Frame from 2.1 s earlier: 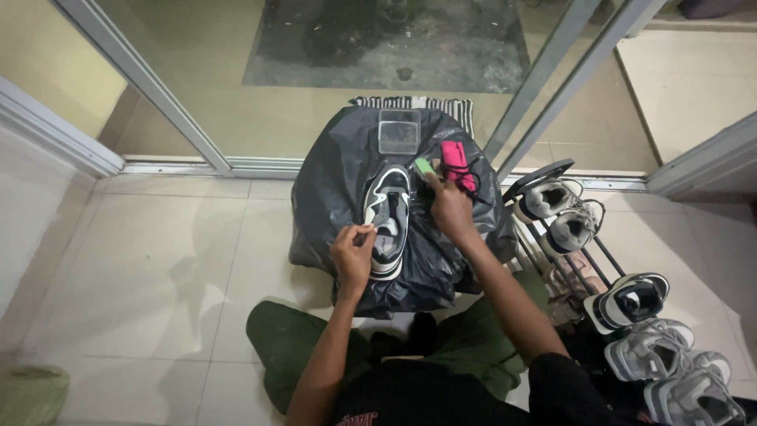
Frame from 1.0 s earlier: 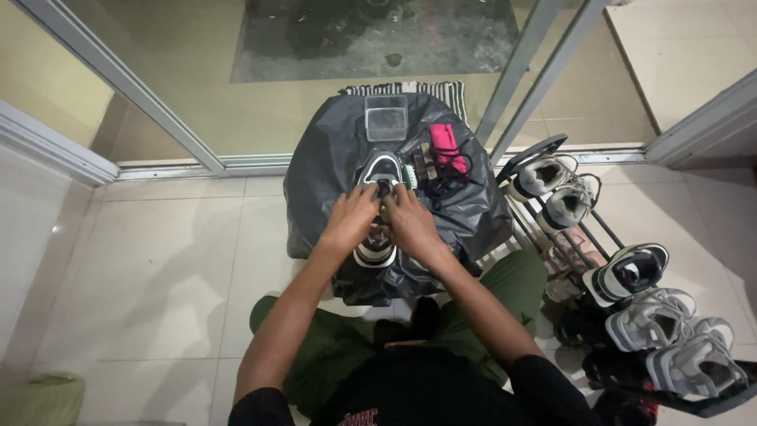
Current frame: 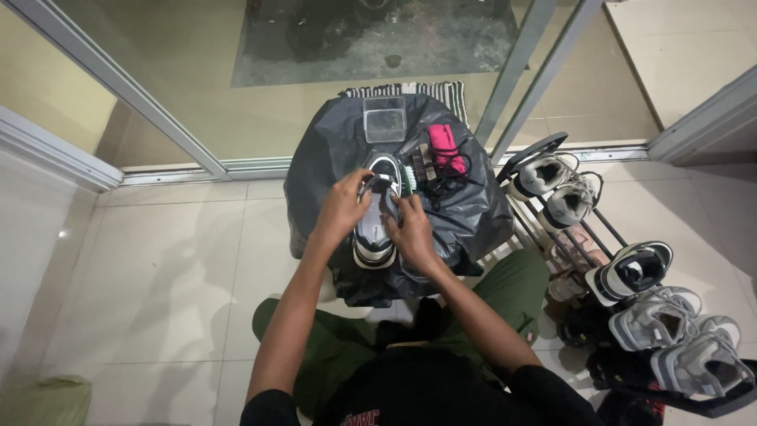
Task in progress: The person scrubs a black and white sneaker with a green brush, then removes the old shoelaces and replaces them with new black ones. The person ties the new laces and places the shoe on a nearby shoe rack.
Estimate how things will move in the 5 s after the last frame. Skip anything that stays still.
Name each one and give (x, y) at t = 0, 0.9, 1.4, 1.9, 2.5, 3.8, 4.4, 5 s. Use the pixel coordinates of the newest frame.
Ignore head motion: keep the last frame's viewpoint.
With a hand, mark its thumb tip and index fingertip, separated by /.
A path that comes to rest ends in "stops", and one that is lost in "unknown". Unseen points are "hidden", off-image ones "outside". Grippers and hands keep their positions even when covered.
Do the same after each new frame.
left hand: (366, 194)/(372, 175) (368, 226)/(374, 220) (375, 227)/(379, 213) (371, 219)/(358, 208) (360, 219)/(357, 218) (358, 219)/(357, 216) (364, 219)/(355, 215) (353, 173)/(354, 174)
right hand: (386, 218)/(390, 199) (401, 211)/(399, 191) (395, 214)/(397, 199) (389, 218)/(398, 201) (397, 221)/(398, 201) (398, 221)/(397, 207) (407, 213)/(407, 210) (462, 176)/(464, 165)

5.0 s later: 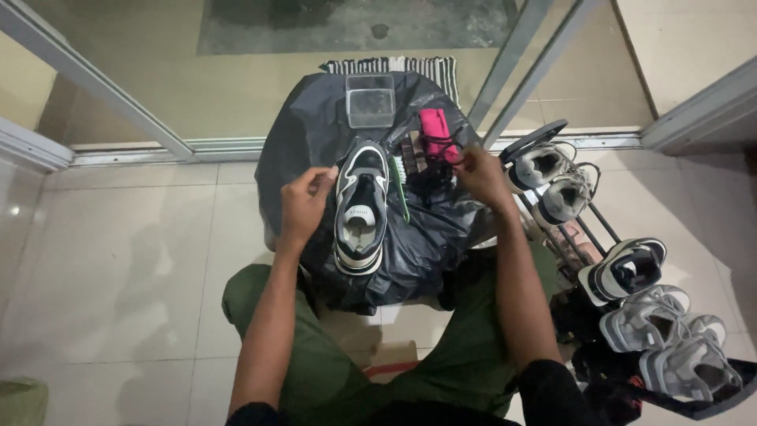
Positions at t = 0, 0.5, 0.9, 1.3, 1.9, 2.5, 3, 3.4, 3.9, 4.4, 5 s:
black and white sneaker: (361, 207) (361, 207) (361, 207) (361, 207) (361, 207) (361, 207) (362, 206) (362, 205) (503, 169) (643, 231) (605, 248)
black shoelace: (445, 159) (449, 168) (465, 146) (466, 122) (454, 122) (444, 163) stops
left hand: (334, 171)/(334, 172) (438, 204)/(449, 152) (437, 160)/(439, 158) (443, 99)/(460, 72) (437, 18)/(440, 23) (436, 139)/(453, 113) (357, 211)/(344, 189) (344, 213)/(340, 199) (478, 177)/(477, 156) (640, 210)/(636, 209) (607, 230)/(600, 234)
right hand: (457, 173)/(459, 160) (480, 157)/(481, 153) (523, 136)/(529, 122) (514, 135)/(525, 123) (491, 143)/(488, 135) (470, 151)/(466, 143) (376, 202)/(383, 183) (382, 207)/(378, 188) (545, 185)/(548, 171) (681, 244)/(679, 243) (636, 257)/(637, 260)

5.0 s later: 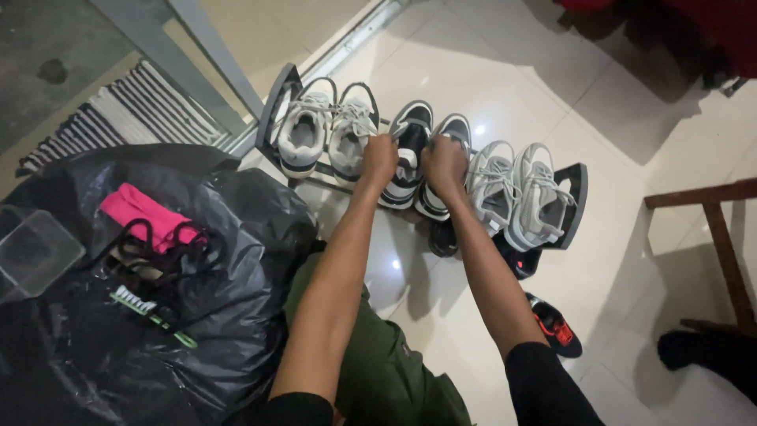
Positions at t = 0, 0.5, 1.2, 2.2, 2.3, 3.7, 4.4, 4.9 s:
black and white sneaker: (407, 154) (389, 147) stops
black and white sneaker: (444, 166) (444, 166) (440, 160) (330, 175) (270, 194) (21, 418) outside outside
left hand: (392, 143)/(392, 148) (416, 135)/(421, 126) (426, 164)/(427, 168) (301, 199)/(304, 203) (243, 227)/(238, 224) outside outside outside
right hand: (429, 151)/(433, 151) (456, 153)/(457, 146) (454, 168)/(455, 175) (366, 179)/(367, 176) (308, 191)/(311, 188) outside (3, 415)/(21, 413) outside

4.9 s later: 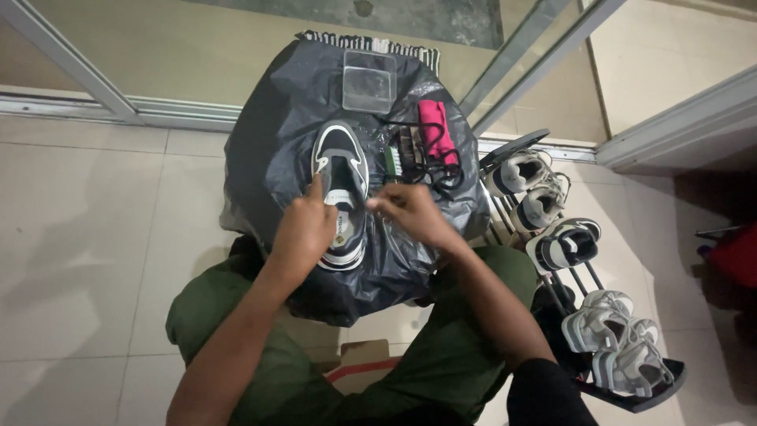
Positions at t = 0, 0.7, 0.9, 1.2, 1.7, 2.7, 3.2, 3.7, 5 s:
black shoelace: (433, 154) (419, 164) (422, 166) (428, 164) (431, 168) stops
left hand: (327, 209)/(318, 179) (344, 175)/(341, 165) (350, 175)/(350, 168) (340, 177)/(339, 172) (341, 177)/(345, 165) (342, 173)/(342, 166) stops
right hand: (368, 205)/(371, 209) (393, 129)/(399, 123) (399, 115)/(402, 117) (386, 153)/(382, 144) (362, 165)/(359, 157) (357, 164)/(349, 164) (356, 162)/(357, 161) (352, 162)/(351, 162) (345, 179)/(344, 175)

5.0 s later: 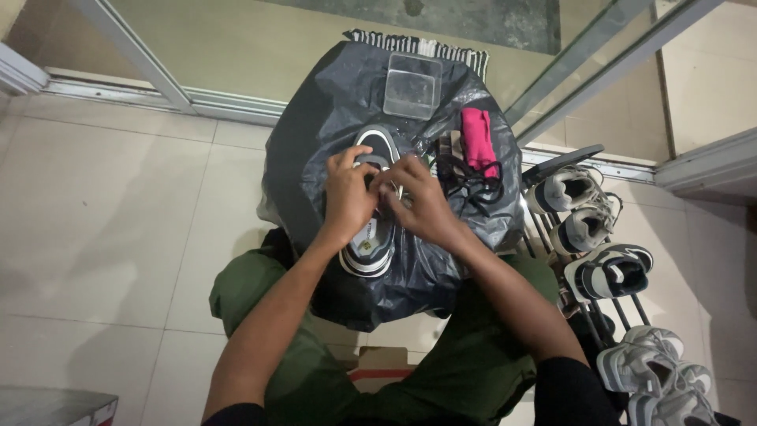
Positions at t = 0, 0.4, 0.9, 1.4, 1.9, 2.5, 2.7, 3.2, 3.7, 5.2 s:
black and white sneaker: (371, 202) (371, 202) (371, 201) (371, 202) (374, 203) (375, 203) (375, 202) (374, 203) (386, 199) (398, 203)
black shoelace: (466, 185) (467, 184) (466, 185) (467, 185) (468, 184) (469, 185) (469, 184) (466, 184) (395, 168) (407, 171)
left hand: (378, 183)/(374, 177) (376, 181)/(375, 182) (382, 185)/(377, 176) (380, 174)/(381, 180) (372, 168)/(366, 168) (380, 164)/(375, 156) (378, 175)/(380, 167) (368, 167)/(370, 168) (311, 118)/(317, 128) (338, 148)/(353, 138)
right hand: (377, 187)/(376, 182) (389, 200)/(385, 189) (393, 198)/(391, 189) (393, 197)/(389, 191) (399, 196)/(398, 192) (392, 199)/(399, 178) (390, 196)/(398, 182) (393, 191)/(398, 185) (404, 191)/(409, 188) (411, 194)/(413, 188)

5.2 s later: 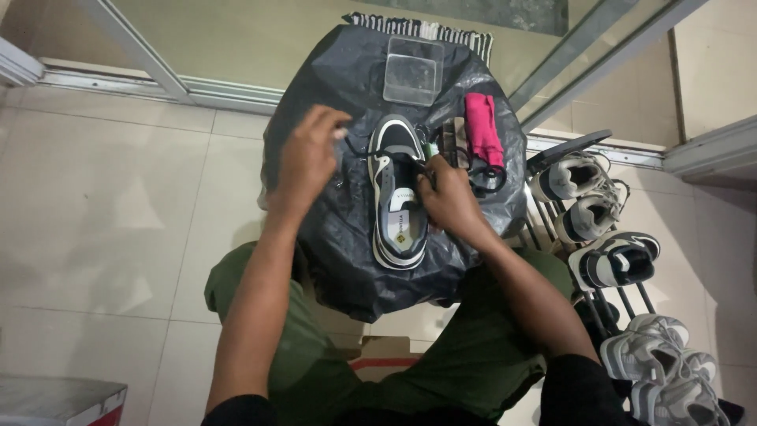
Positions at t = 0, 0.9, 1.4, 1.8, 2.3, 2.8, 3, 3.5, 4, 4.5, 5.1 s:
black shoelace: (408, 160) (434, 165) (459, 163) (439, 155) (425, 163) (420, 164) (417, 163) (413, 166) (413, 165) (414, 168) (398, 166)
left hand: (337, 136)/(352, 126) (420, 195)/(439, 188) (408, 188)/(425, 164) (383, 177)/(382, 158) (378, 170)/(383, 157) (377, 169)/(381, 155) (375, 167)/(380, 155) (376, 158)/(380, 153) (377, 161)/(380, 153) (377, 154)/(374, 153) (370, 148)/(370, 150)
right hand: (413, 183)/(414, 177) (428, 139)/(423, 124) (478, 113)/(486, 90) (400, 156)/(402, 147) (401, 164)/(398, 157) (395, 161)/(397, 157) (394, 161)/(396, 158) (390, 163)/(389, 158) (393, 165)/(395, 157) (389, 164)/(393, 155) (391, 194)/(390, 159)

